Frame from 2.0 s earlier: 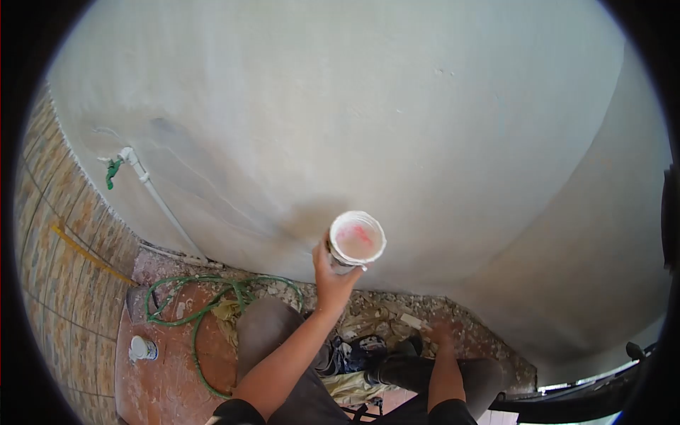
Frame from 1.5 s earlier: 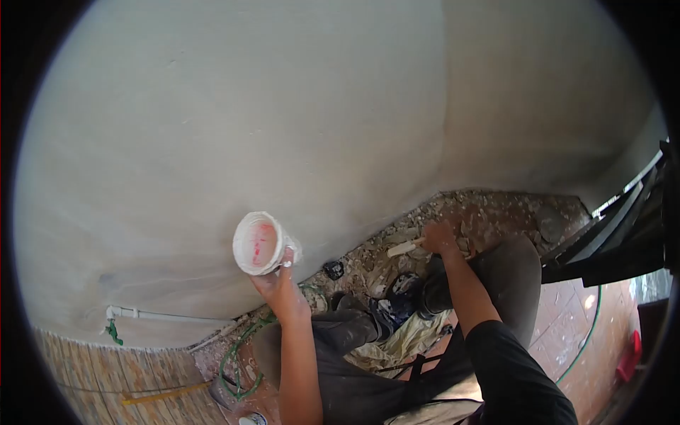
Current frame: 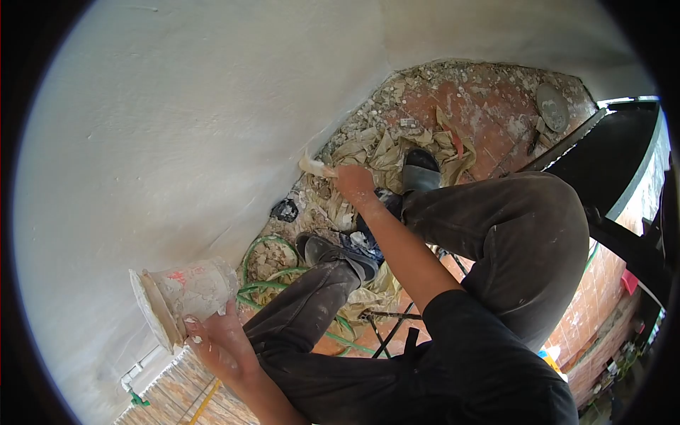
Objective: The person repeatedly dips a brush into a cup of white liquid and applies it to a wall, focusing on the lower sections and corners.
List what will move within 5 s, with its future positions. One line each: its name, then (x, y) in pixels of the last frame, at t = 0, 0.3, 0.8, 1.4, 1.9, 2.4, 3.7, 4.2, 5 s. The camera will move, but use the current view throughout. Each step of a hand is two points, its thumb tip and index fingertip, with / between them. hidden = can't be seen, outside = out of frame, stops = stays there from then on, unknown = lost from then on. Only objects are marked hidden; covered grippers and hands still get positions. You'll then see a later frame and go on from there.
white paint cup: (183, 301) (184, 299) (185, 296) (191, 289) (196, 290) (193, 295) (188, 277) (175, 315) (182, 321)
wooden-handled paintbrush: (322, 170) (372, 115) (328, 166) (317, 179) (341, 145) (320, 150) (329, 115) hidden (168, 394)
left hand: (185, 323)/(173, 290) (184, 320)/(173, 290) (187, 319)/(173, 285) (201, 312)/(179, 282) (209, 310)/(183, 280) (206, 313)/(180, 284) (223, 290)/(170, 277) (207, 321)/(144, 320) (215, 320)/(146, 331)
right hand: (337, 178)/(343, 175) (378, 131)/(379, 136) (347, 170)/(347, 173) (327, 184)/(333, 186) (344, 146)/(347, 152) (331, 159)/(328, 155) (339, 132)/(338, 159) unknown

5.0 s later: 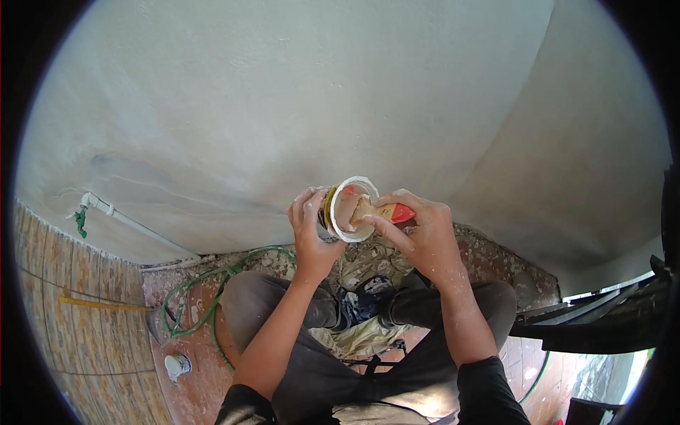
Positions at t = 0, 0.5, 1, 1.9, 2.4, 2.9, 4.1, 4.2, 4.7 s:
white paint cup: (350, 209) (305, 191) (275, 186) (285, 187) (292, 186) hidden (297, 187) stops
wooden-handled paintbrush: (374, 210) (368, 197) (391, 210) (385, 143) (386, 214) (388, 196) (392, 166) (397, 133) (383, 201)
left hand: (349, 228)/(326, 191) (327, 213)/(288, 184) (300, 198)/(263, 183) (310, 201)/(272, 181) (315, 202)/(278, 182) unknown
right hand: (377, 218)/(386, 204) (400, 212)/(399, 204) (400, 224)/(399, 228) (396, 175)/(384, 185) (390, 226)/(387, 239) (391, 201)/(390, 215) (404, 176)/(396, 192) (408, 165)/(395, 181) (388, 217)/(385, 232)

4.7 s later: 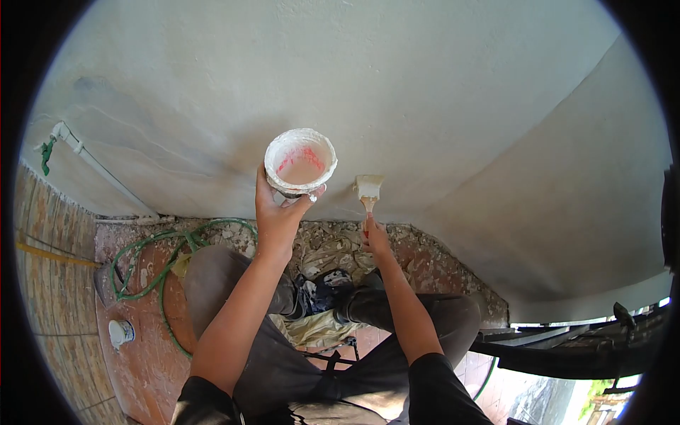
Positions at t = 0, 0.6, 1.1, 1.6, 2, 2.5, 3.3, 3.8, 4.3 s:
wooden-handled paintbrush: (369, 197) (385, 175) (364, 186) (367, 197) (418, 129) (374, 207) (436, 127) (368, 199) (355, 204)
left hand: (321, 188)/(286, 155) (323, 191)/(288, 155) (320, 191)/(285, 156) (323, 191)/(289, 156) (322, 190)/(288, 156) (324, 194)/(292, 158) (329, 195)/(297, 160) (330, 196)/(299, 159) (318, 196)/(296, 168)
right hand: (370, 213)/(363, 228) (390, 186)/(383, 205) (365, 206)/(359, 223) (373, 200)/(369, 209) (425, 169)/(405, 182) (377, 225)/(370, 235) (434, 167)/(413, 179) (373, 218)/(366, 233) (348, 210)/(342, 225)

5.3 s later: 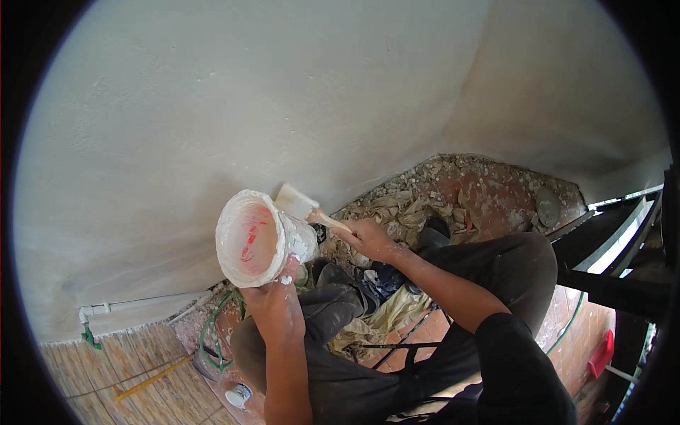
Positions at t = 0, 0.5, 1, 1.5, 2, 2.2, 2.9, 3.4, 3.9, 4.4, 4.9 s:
white paint cup: (262, 239) (259, 245) (260, 245) (265, 245) (279, 238) (276, 238) (247, 245) (257, 233) (246, 235) (173, 272) (173, 267)
wooden-handled paintbrush: (311, 211) (363, 197) (404, 187) (409, 187) (334, 212) (401, 159) (382, 33) (394, 175) outside (202, 151) (75, 171)
left hand: (282, 263)/(248, 243) (283, 270)/(246, 242) (282, 269)/(249, 244) (290, 268)/(249, 243) (301, 262)/(266, 239) (309, 268)/(263, 234) (282, 266)/(235, 235) (289, 256)/(242, 226) (280, 254)/(234, 229) (192, 280)/(169, 266) (190, 275)/(172, 261)
right hand: (337, 231)/(346, 235) (369, 212)/(380, 217) (403, 202)/(408, 213) (412, 199)/(412, 212) (363, 221)/(369, 218) (420, 176)/(425, 175) (450, 84)/(441, 58) (415, 183)/(411, 167) (416, 166)/(373, 37) (253, 203)/(219, 168) (61, 180)/(82, 124)

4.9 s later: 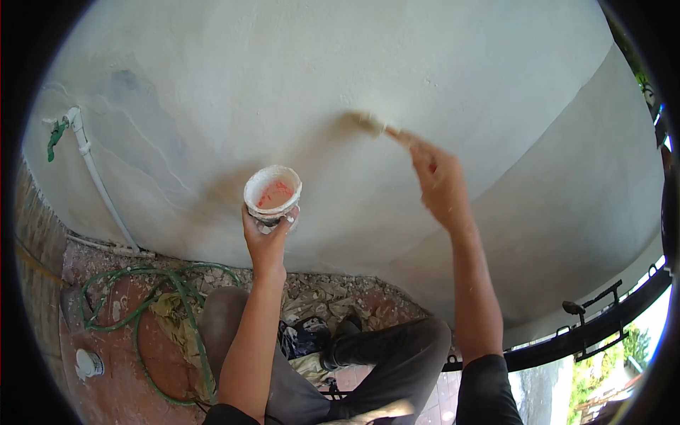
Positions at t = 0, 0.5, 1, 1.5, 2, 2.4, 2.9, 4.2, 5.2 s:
white paint cup: (272, 197) (272, 204) (288, 202) (304, 211) (303, 208) (301, 215) (307, 210) (330, 229) (333, 232)
wooden-handled paintbrush: (380, 127) (371, 167) (381, 216) (475, 131) (395, 268) (500, 156) (394, 230) (395, 222) (414, 211)
left hand: (295, 211)/(264, 192) (294, 216)/(263, 198) (309, 216)/(280, 198) (324, 226)/(295, 206) (321, 225)/(291, 202) (320, 232)/(291, 208) (322, 233)/(299, 209) (336, 250)/(320, 225) (338, 253)/(320, 230)
right hand: (416, 148)/(410, 138) (365, 210)/(372, 191) (397, 224)/(396, 218) (475, 163)/(485, 150) (399, 272)/(396, 261) (500, 180)/(502, 166) (394, 250)/(400, 237) (395, 245)/(402, 227) (409, 232)/(417, 223)

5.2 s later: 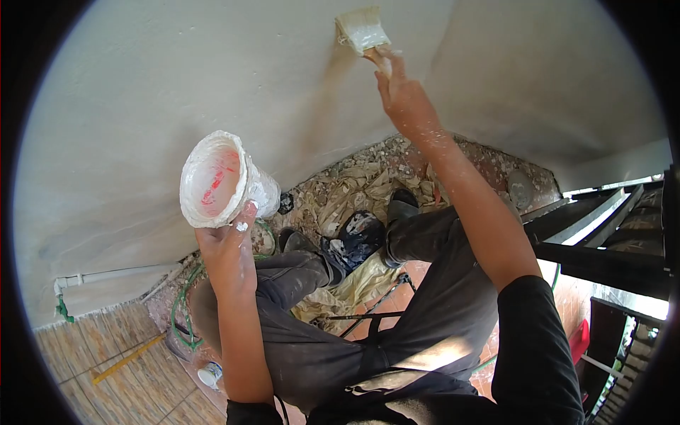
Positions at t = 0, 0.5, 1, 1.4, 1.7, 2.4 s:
white paint cup: (225, 182) (241, 180) (247, 179) stops
wooden-handled paintbrush: (369, 41) (356, 93) (355, 102) (367, 23) (363, 87) (336, 55)
left hand: (243, 208)/(215, 188) (260, 207)/(233, 186) (267, 207)/(236, 183) (265, 212)/(236, 187) (272, 206)/(242, 183) (267, 209)/(235, 180)
right hand: (379, 77)/(387, 56) (367, 126)/(370, 99) (368, 110)/(361, 98) (391, 64)/(395, 34) (377, 114)/(372, 90) (363, 79)/(373, 76)

